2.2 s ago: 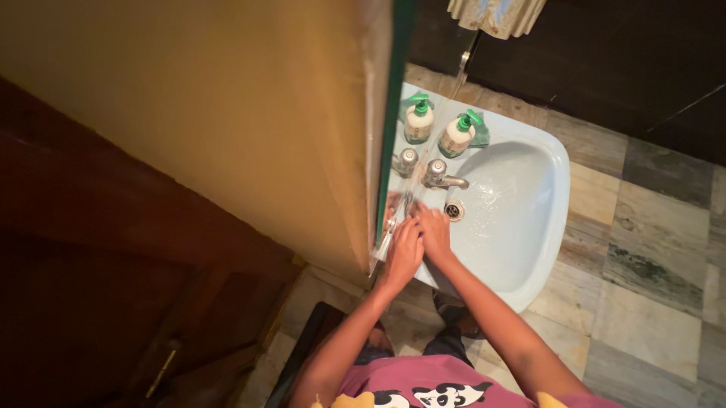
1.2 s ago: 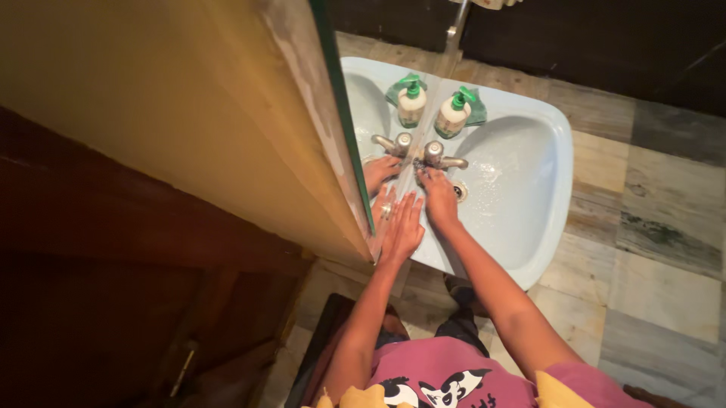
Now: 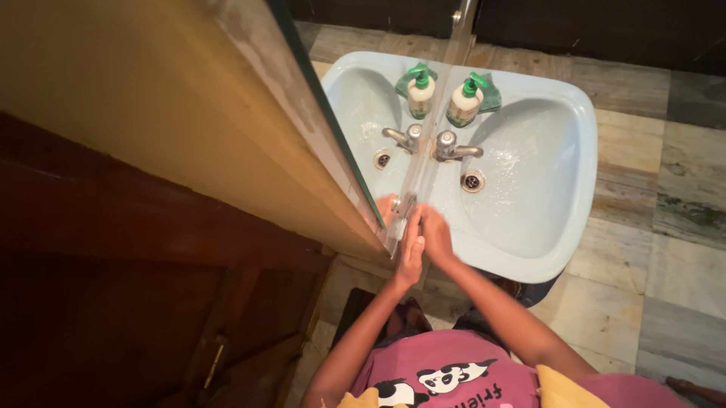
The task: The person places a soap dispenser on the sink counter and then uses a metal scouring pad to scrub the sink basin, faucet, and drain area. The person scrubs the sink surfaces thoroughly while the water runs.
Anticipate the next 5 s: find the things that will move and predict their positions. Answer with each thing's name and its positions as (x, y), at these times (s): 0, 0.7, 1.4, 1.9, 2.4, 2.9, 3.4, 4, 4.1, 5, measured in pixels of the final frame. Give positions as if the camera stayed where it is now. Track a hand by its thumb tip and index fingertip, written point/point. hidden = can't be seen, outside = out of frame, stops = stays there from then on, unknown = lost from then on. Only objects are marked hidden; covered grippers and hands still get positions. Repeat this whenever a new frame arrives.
metal scouring pad: (428, 174) (422, 180) (457, 251) (420, 214) (492, 261) (471, 260) (434, 236) (421, 228) (420, 228) hidden
left hand: (420, 237)/(419, 208) (421, 237)/(422, 210) (411, 244)/(412, 217) (411, 247)/(413, 220) (404, 256)/(409, 229) (414, 257)/(420, 233) (411, 255)/(415, 231) (418, 260)/(425, 237) (424, 261)/(429, 238) (430, 251)/(433, 230)
right hand: (418, 220)/(419, 214) (419, 186)/(422, 184) (459, 273)/(455, 250) (415, 235)/(422, 205) (500, 275)/(497, 254) (473, 277)/(475, 252) (439, 249)/(433, 230) (428, 242)/(425, 221) (428, 245)/(426, 222) (428, 261)/(410, 251)

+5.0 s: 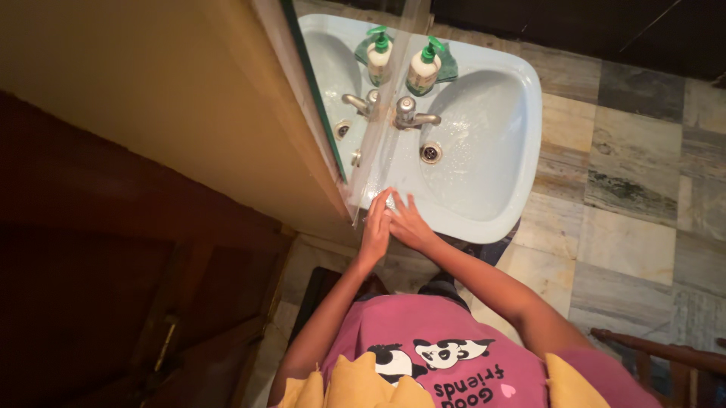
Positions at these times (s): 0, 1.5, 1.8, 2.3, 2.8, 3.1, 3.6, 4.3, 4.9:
metal scouring pad: hidden (451, 236) (449, 240) (404, 228) (459, 218) (417, 171) hidden hidden (425, 168)
left hand: (387, 212)/(389, 191) (378, 214)/(380, 191) (385, 211)/(390, 191) (405, 201)/(409, 179) (407, 202)/(411, 173) (406, 200)/(410, 170) (405, 198)/(410, 166) stops
right hand: (386, 226)/(369, 216) (462, 242)/(449, 236) (462, 247)/(443, 239) (410, 238)/(407, 219) (461, 229)/(465, 211) (412, 180)/(411, 173) (407, 174)/(405, 169) (408, 161)/(407, 157) (430, 176)/(430, 163)

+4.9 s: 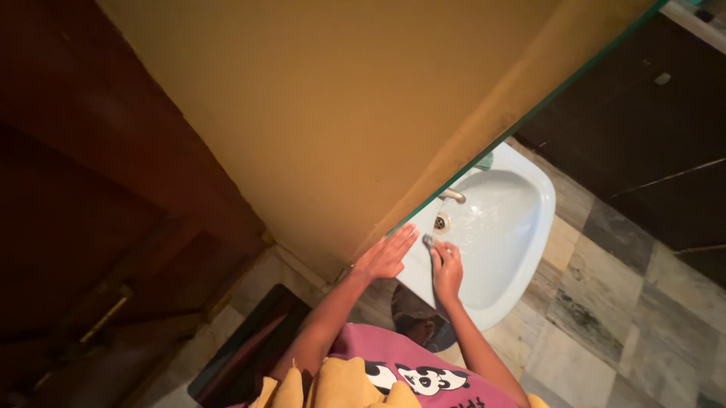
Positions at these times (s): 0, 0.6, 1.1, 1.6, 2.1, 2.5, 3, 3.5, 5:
metal scouring pad: (429, 241) (439, 209) (408, 216) (422, 264) (421, 271) (413, 260) (411, 256) (410, 252) (503, 288)
left hand: (398, 260)/(416, 232) (397, 259)/(415, 231) (400, 261)/(414, 232) (397, 261)/(410, 231) (395, 262)/(410, 232) (395, 261)/(407, 229) (396, 258)/(408, 227) (394, 260)/(409, 229) (424, 253)/(422, 225)
right hand: (431, 250)/(434, 239) (439, 206)/(445, 203) (412, 223)/(411, 215) (425, 267)/(423, 261) (425, 278)/(425, 268) (417, 268)/(417, 259) (403, 243)/(403, 234) (413, 259)/(414, 246) (512, 295)/(508, 283)

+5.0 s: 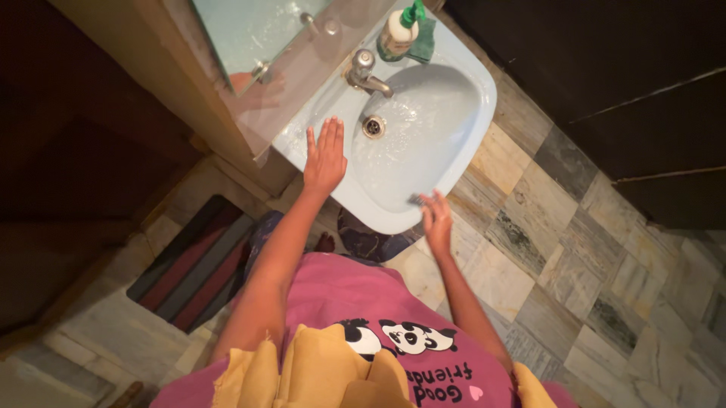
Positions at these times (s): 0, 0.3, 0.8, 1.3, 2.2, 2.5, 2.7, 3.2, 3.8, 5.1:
metal scouring pad: (417, 201) (450, 161) (400, 215) (476, 132) (421, 206) (458, 162) (486, 123) (475, 146) (464, 156) (476, 75)
right hand: (425, 209)/(423, 196) (451, 166)/(458, 153) (401, 222)/(406, 207) (470, 138)/(485, 125) (419, 215)/(430, 200) (457, 171)/(469, 156) (481, 127)/(498, 108) (471, 152)/(489, 133) (461, 167)/(468, 161) (457, 97)/(475, 55)

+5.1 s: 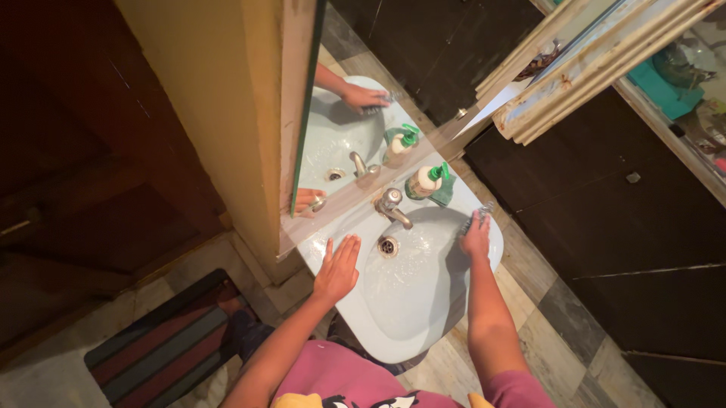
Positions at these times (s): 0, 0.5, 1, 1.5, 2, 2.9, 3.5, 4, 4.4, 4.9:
metal scouring pad: (476, 220) (472, 207) (494, 234) (459, 194) (476, 229) (488, 238) (444, 309) (470, 276) (437, 313) (431, 311)
soap dispenser with green pump: (425, 181) (425, 181) (425, 181) (425, 181) (425, 181) (425, 181) (425, 181) (425, 181) (439, 179) (430, 203)
left hand: (352, 268)/(357, 239) (351, 269)/(356, 240) (355, 271)/(355, 241) (354, 271)/(356, 242) (353, 268)/(355, 240) (352, 268)/(353, 240) (350, 268)/(354, 242) (353, 280)/(373, 252) (434, 185)/(445, 159) (432, 191)/(440, 185)
right hand: (459, 235)/(477, 204) (449, 220)/(473, 191) (476, 242)/(503, 217) (441, 208)/(458, 187) (458, 239)/(486, 216) (477, 239)/(498, 213) (425, 322)/(446, 304) (453, 286)/(473, 268) (415, 328)/(435, 308) (408, 325)/(427, 307)

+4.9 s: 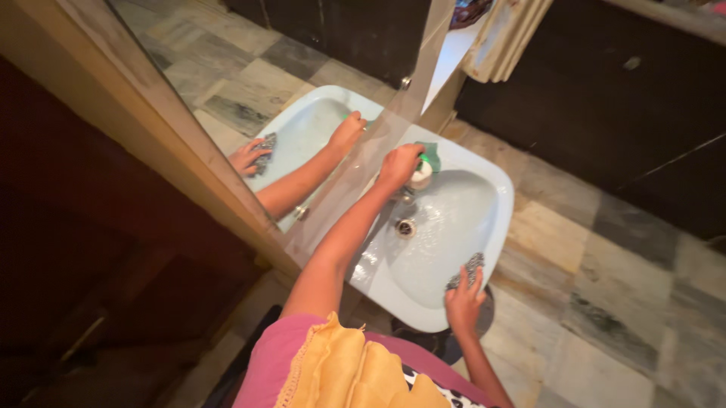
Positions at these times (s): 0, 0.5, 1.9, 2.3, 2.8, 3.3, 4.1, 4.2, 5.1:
metal scouring pad: (467, 270) (465, 269) (459, 267) (462, 268) (465, 266) (451, 274) (416, 260) (432, 226) (426, 138)
soap dispenser with green pump: (419, 171) (383, 223) (365, 205) stops
green scrub pad: (431, 156) (431, 156) (411, 157) (424, 162) (393, 238) (356, 245) (353, 237) stops
left hand: (417, 160)/(422, 151) (378, 204)/(380, 195) (417, 189)/(425, 174) (436, 195)/(435, 167) (377, 243)/(383, 230) (347, 251)/(344, 235) (394, 256)/(395, 236) (393, 255)/(392, 240) (390, 266)/(393, 240)
right hand: (452, 291)/(463, 267) (449, 290)/(460, 266) (444, 288)/(455, 264) (447, 289)/(458, 265) (451, 286)/(462, 262) (442, 286)/(453, 275) (426, 265)/(422, 251) (439, 235)/(437, 223) (430, 158)/(420, 147)

